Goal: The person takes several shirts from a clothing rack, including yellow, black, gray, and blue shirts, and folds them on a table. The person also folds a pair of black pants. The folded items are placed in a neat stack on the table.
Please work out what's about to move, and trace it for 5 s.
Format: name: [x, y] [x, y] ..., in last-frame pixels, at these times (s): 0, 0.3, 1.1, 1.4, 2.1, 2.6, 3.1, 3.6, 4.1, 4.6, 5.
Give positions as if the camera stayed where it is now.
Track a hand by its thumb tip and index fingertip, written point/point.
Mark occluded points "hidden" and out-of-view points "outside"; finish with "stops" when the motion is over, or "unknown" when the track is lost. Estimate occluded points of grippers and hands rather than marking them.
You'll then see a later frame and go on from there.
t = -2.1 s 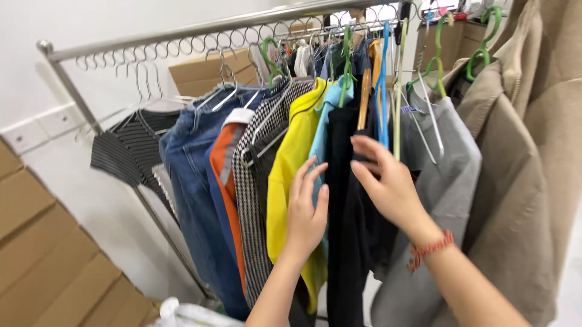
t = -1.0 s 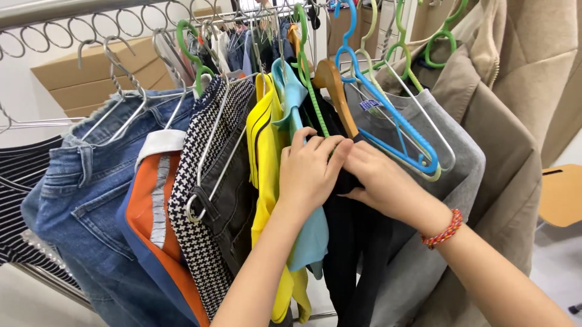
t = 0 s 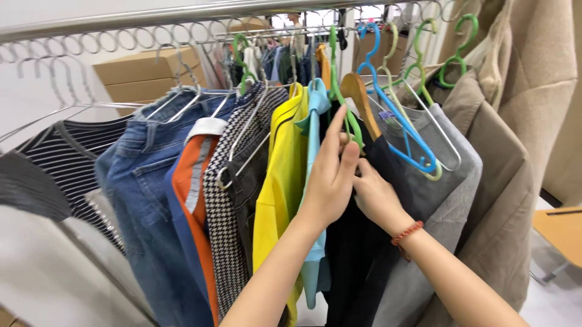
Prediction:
black drawstring shorts: [350, 245] [361, 271] outside outside hidden hidden hidden hidden hidden hidden hidden
green plastic hanger: [343, 100] [350, 114] hidden hidden hidden hidden hidden hidden hidden hidden hidden
left hand: [352, 145]/[340, 108] [368, 192]/[352, 162] outside unknown
right hand: [362, 193]/[350, 183] [380, 212]/[355, 204] outside outside unknown

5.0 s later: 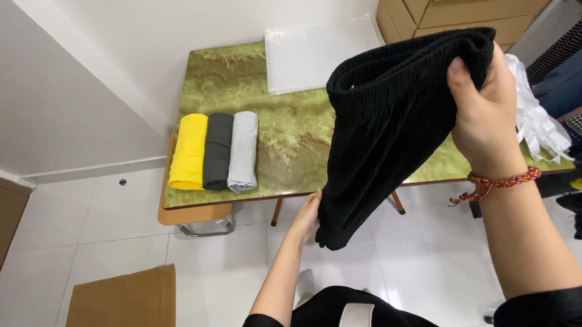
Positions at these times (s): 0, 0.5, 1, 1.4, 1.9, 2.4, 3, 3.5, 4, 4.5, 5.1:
black drawstring shorts: [387, 132] [427, 127] [403, 100] [363, 65] [322, 63] [324, 77] [326, 87] [332, 99] [333, 112] [335, 125] [334, 120]
left hand: [319, 188]/[323, 191] [330, 199]/[328, 183] [305, 152]/[301, 151] [297, 111]/[295, 114] [281, 88]/[278, 94] [307, 98]/[298, 99] [315, 100]/[312, 96] [320, 101]/[315, 97] [313, 95]/[311, 101] [315, 110]/[294, 103] [309, 85]/[314, 67]
right hand: [454, 58]/[455, 55] [529, 29]/[520, 11] outside outside outside [324, 32]/[325, 29] [323, 54]/[324, 52] [328, 74]/[322, 67] [331, 83]/[325, 74] [339, 97]/[332, 86] [357, 87]/[353, 72]

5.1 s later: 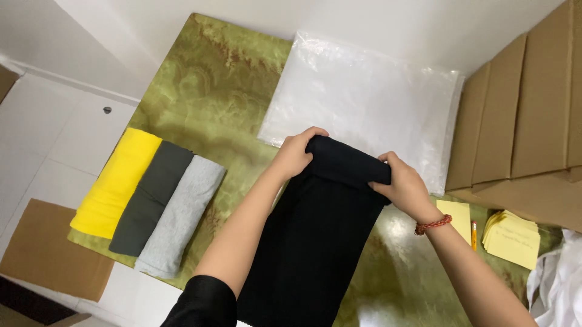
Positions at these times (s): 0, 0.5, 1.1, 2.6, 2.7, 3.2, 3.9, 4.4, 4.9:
black drawstring shorts: [314, 227] [311, 247] [298, 280] [308, 294] [330, 277] [332, 264] [315, 286] [357, 295] [443, 306]
left hand: [306, 159]/[326, 137] [283, 202]/[294, 193] [283, 248]/[288, 229] [281, 281]/[297, 238] [292, 267]/[309, 230] [301, 257]/[331, 238] [294, 288]/[301, 260] [348, 324]/[351, 279] outside/[442, 311]
right hand: [370, 192]/[376, 166] [355, 208]/[368, 179] [318, 284]/[325, 276] [341, 279]/[354, 244] [359, 257]/[369, 224] [357, 293]/[362, 271] [337, 301]/[347, 272] [384, 286]/[378, 271] [453, 278]/[460, 269]

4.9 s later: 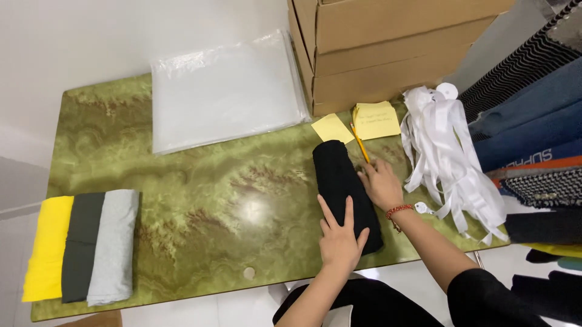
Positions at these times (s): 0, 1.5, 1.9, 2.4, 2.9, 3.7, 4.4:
left hand: [366, 227]/[347, 197] outside unknown

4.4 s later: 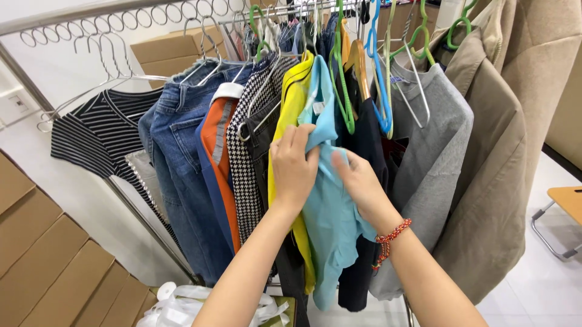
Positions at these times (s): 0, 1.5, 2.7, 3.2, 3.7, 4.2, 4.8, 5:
light blue polo shirt: [329, 204] outside hidden hidden hidden hidden hidden hidden
left hand: [315, 142]/[312, 132] outside unknown
right hand: [323, 155]/[320, 159] outside unknown

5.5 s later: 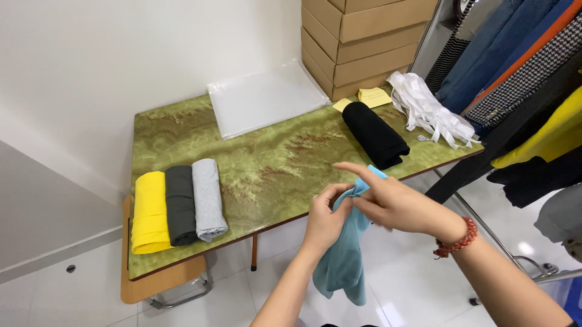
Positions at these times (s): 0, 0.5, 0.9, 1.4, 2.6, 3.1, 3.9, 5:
light blue polo shirt: [346, 241] [336, 220] [337, 213] [362, 209] [326, 185] [296, 146] [279, 115] [287, 129]
left hand: [349, 198]/[355, 184] [339, 182]/[343, 167] [331, 177]/[331, 160] [316, 204]/[327, 203] [232, 217]/[231, 224] [204, 158]/[194, 163] [219, 129]/[215, 134] [280, 124]/[273, 123]
right hand: [362, 202]/[342, 163] [361, 183]/[359, 175] [342, 180]/[348, 164] [371, 167]/[378, 151] [356, 129]/[366, 116] [335, 67]/[342, 59] [275, 67]/[273, 63] [278, 97]/[278, 90]

